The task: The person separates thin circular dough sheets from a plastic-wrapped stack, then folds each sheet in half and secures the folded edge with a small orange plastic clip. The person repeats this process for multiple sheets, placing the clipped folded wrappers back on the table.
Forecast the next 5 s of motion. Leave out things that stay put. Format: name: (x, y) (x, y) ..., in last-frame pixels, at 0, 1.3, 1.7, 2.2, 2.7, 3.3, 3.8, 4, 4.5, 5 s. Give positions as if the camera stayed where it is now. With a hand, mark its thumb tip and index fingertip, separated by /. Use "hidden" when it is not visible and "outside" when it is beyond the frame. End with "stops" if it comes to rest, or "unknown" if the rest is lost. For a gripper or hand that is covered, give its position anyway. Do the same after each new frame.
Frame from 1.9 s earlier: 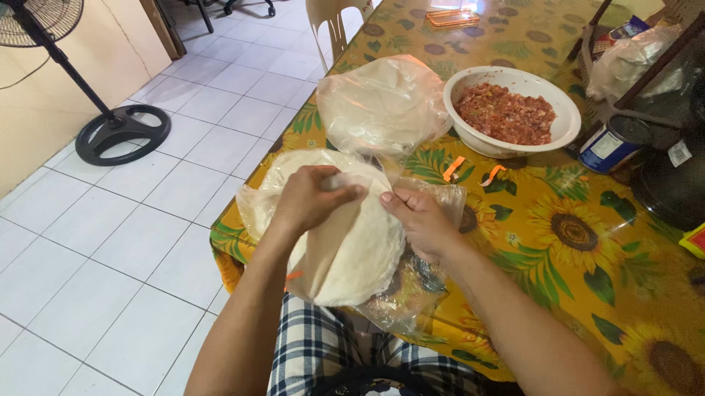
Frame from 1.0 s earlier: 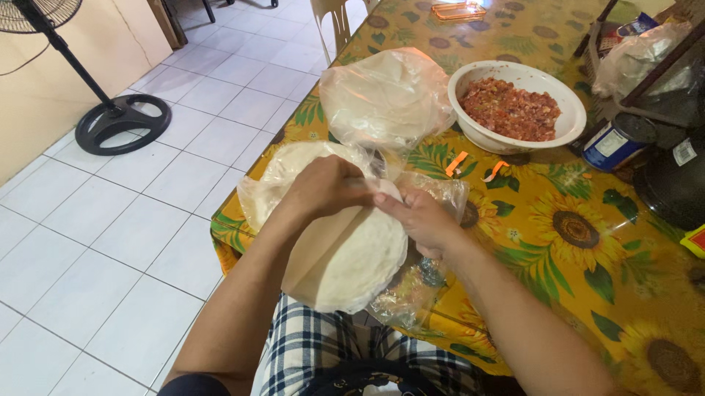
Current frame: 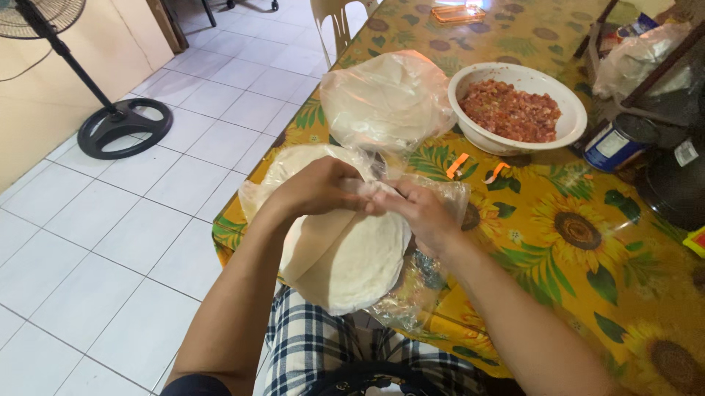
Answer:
thin round dough sheet: (316, 232) (309, 204) (303, 198) (289, 187) (225, 161) (428, 230) (467, 193) (439, 148) hidden hidden
stack of round dough sheets: (359, 253) (357, 229) (359, 218) (360, 209) (366, 211) (363, 217) stops
clear plastic bag of dough sheets: (386, 100) (386, 100) (386, 100) (386, 100) (386, 100) (396, 92) (403, 94) (406, 81) (391, 84) (386, 79)
left hand: (368, 210)/(359, 188) (319, 162)/(315, 163) (300, 152)/(300, 156) (268, 139)/(269, 146) (239, 101)/(231, 102) (424, 135)/(409, 125) (371, 97)/(378, 99) (368, 94)/(374, 63) (351, 88)/(380, 32) (400, 131)/(407, 124)
right hand: (383, 198)/(370, 194) (387, 190)/(377, 193) (393, 187)/(384, 181) (401, 182)/(391, 177) (402, 182)/(401, 166) (448, 206)/(423, 199) (484, 177)/(462, 177) (462, 126)/(433, 130) (390, 66)/(386, 64) (408, 121)/(418, 122)

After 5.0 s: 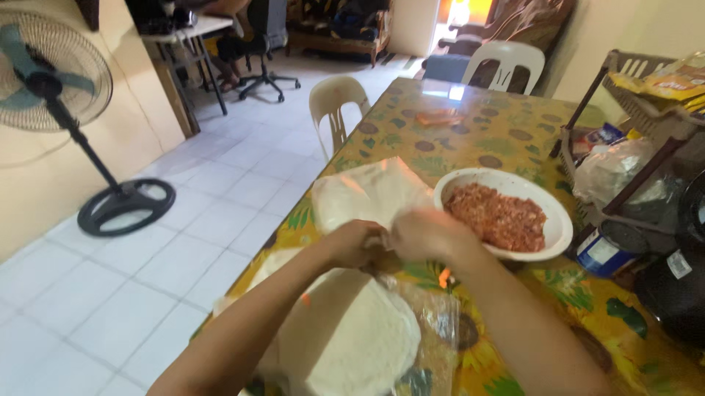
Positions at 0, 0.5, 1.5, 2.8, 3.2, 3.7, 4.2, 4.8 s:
stack of round dough sheets: (350, 333) (350, 333) (291, 334) (318, 345) (323, 347) (323, 346) (324, 347) (328, 350)
thin round dough sheet: hidden hidden (285, 349) (308, 360) (312, 362) (312, 360) (313, 361) (318, 364)
clear plastic bag of dough sheets: (370, 198) (373, 215) (365, 223) stops
orange tape strip: (305, 298) (305, 298) (346, 286) (324, 314) (335, 329) (337, 338) (337, 339) (342, 345)
left hand: (385, 250)/(392, 241) (300, 281)/(299, 275) (302, 279)/(306, 271) (322, 327)/(334, 330) (327, 336)/(330, 329) (330, 334)/(337, 333) (328, 329)/(334, 329) (338, 330)/(343, 332)
right hand: (393, 238)/(404, 236) (397, 257)/(403, 225) (353, 332)/(339, 317) (357, 329)/(351, 331) (356, 325)/(350, 323) (353, 332)/(350, 330) stops

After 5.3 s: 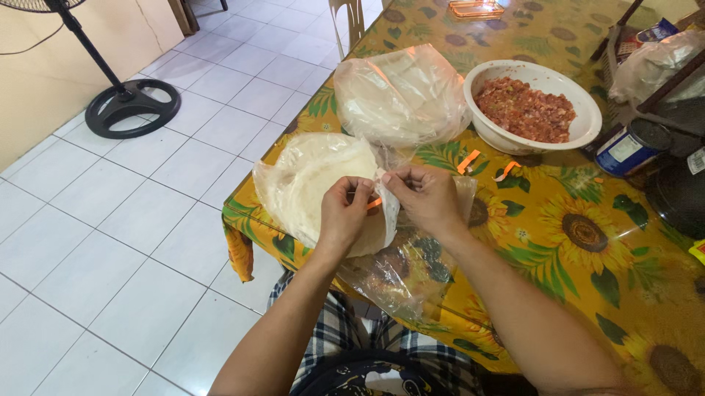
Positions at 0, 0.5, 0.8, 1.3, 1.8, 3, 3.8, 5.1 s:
stack of round dough sheets: (359, 209) (359, 209) (356, 211) (357, 212) (361, 209) (361, 204) (352, 181) (358, 186)
thin round dough sheet: (357, 209) (357, 209) (354, 211) (353, 212) (354, 209) (351, 201) (338, 181) (342, 190)
orange tape strip: (373, 204) (359, 202) (351, 201) hidden hidden (342, 192) hidden hidden
left hand: (369, 181)/(372, 186) (378, 187)/(371, 198) (374, 194)/(373, 206) (367, 194)/(365, 204) (368, 194)/(358, 190) (362, 200)/(358, 181) (373, 190)/(357, 168) (374, 186)/(368, 163)
right hand: (387, 179)/(384, 180) (386, 181)/(381, 181) (385, 185)/(380, 180) (385, 186)/(385, 168) (386, 193)/(393, 164) (385, 202)/(395, 167) (385, 196)/(379, 176) (384, 200)/(382, 169)

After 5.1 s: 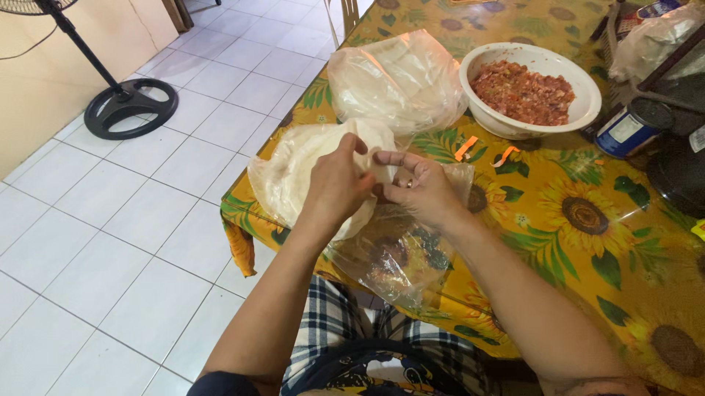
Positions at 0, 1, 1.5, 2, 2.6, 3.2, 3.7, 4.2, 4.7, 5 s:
stack of round dough sheets: (352, 176) (371, 175) (371, 168) (370, 177) (375, 182) (367, 156) (369, 167) (370, 180) (360, 186) (352, 175)
thin round dough sheet: (336, 181) (341, 172) (335, 168) (333, 177) (331, 185) (325, 164) (324, 173) (312, 191) (294, 202) (299, 197)
orange tape strip: hidden (324, 145) (321, 146) (320, 138) (323, 144) (310, 129) (309, 136) (297, 151) (287, 160) (281, 156)
left hand: (368, 175)/(361, 153) (342, 193)/(342, 175) (368, 189)/(350, 165) (337, 199)/(334, 168) (324, 185)/(329, 173) (360, 186)/(328, 162) (339, 190)/(316, 161) (304, 209)/(294, 169) (268, 223)/(270, 187) (282, 192)/(274, 178)
right hand: (378, 190)/(375, 158) (396, 187)/(390, 155) (376, 194)/(377, 158) (391, 197)/(381, 155) (400, 179)/(391, 159) (372, 189)/(374, 161) (384, 190)/(382, 159) (404, 193)/(389, 163) (405, 190)/(388, 161) (388, 175)/(385, 152)

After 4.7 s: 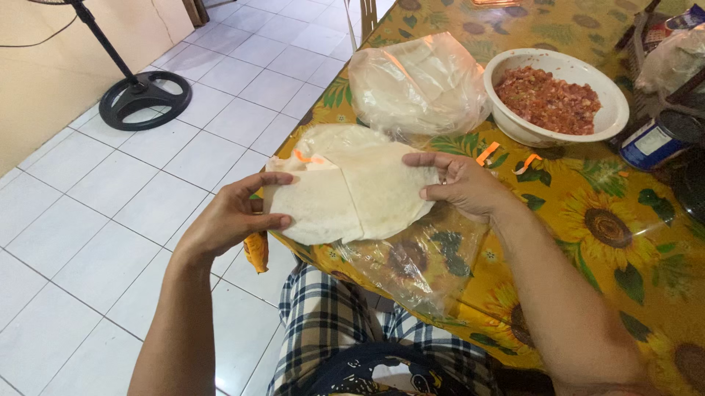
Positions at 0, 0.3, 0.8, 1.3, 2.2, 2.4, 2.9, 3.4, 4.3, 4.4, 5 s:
stack of round dough sheets: (382, 189) (376, 177) (379, 175) (381, 184) (384, 191) (387, 198) (375, 205) stops
thin round dough sheet: (312, 201) (317, 197) (316, 194) (313, 200) (210, 195) (222, 158) (375, 203) (391, 222) (381, 217) stops
orange tape strip: (307, 158) (298, 154) (297, 152) (300, 163) (279, 188) (282, 197) (417, 156) (423, 163) hidden hidden (377, 172)
left hand: (285, 222)/(289, 185) (301, 191)/(292, 176) (335, 206)/(302, 181) (304, 215)/(296, 179) (194, 201)/(207, 162) (234, 149)/(259, 121) (388, 255)/(431, 232) (390, 184)/(390, 173) (375, 192)/(379, 179) stops
right hand: (425, 194)/(408, 164) (407, 178)/(405, 154) (386, 196)/(391, 161) (405, 202)/(397, 157) (425, 205)/(410, 164) (409, 168)/(396, 158) (444, 142)/(405, 169) (416, 170)/(414, 155) (395, 177)/(403, 177) (392, 176)/(405, 178) (396, 176)/(394, 171)

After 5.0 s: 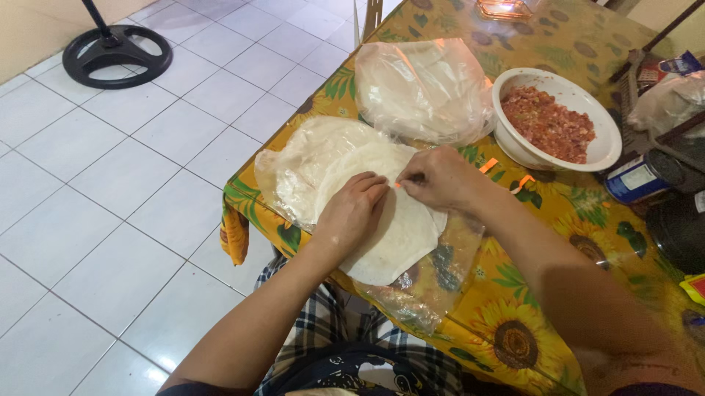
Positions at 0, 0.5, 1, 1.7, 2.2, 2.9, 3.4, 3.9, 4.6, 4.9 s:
orange tape strip: (398, 185) (412, 187) hidden hidden (586, 210) stops
left hand: (379, 203)/(384, 188) (380, 198)/(400, 184) (387, 198)/(406, 185) (390, 187)/(399, 163) (402, 189)/(394, 178) (404, 180)/(406, 191) (403, 180)/(405, 191) (407, 182)/(401, 196) (408, 184)/(403, 195) (412, 176)/(405, 189)
right hand: (405, 187)/(404, 181) (413, 184)/(411, 177) (416, 187)/(421, 181) (514, 182)/(519, 177) (423, 198)/(428, 174) (425, 199)/(431, 188) (424, 203)/(431, 200) (426, 206)/(434, 203) (426, 206)/(434, 205) (425, 201)/(423, 184)

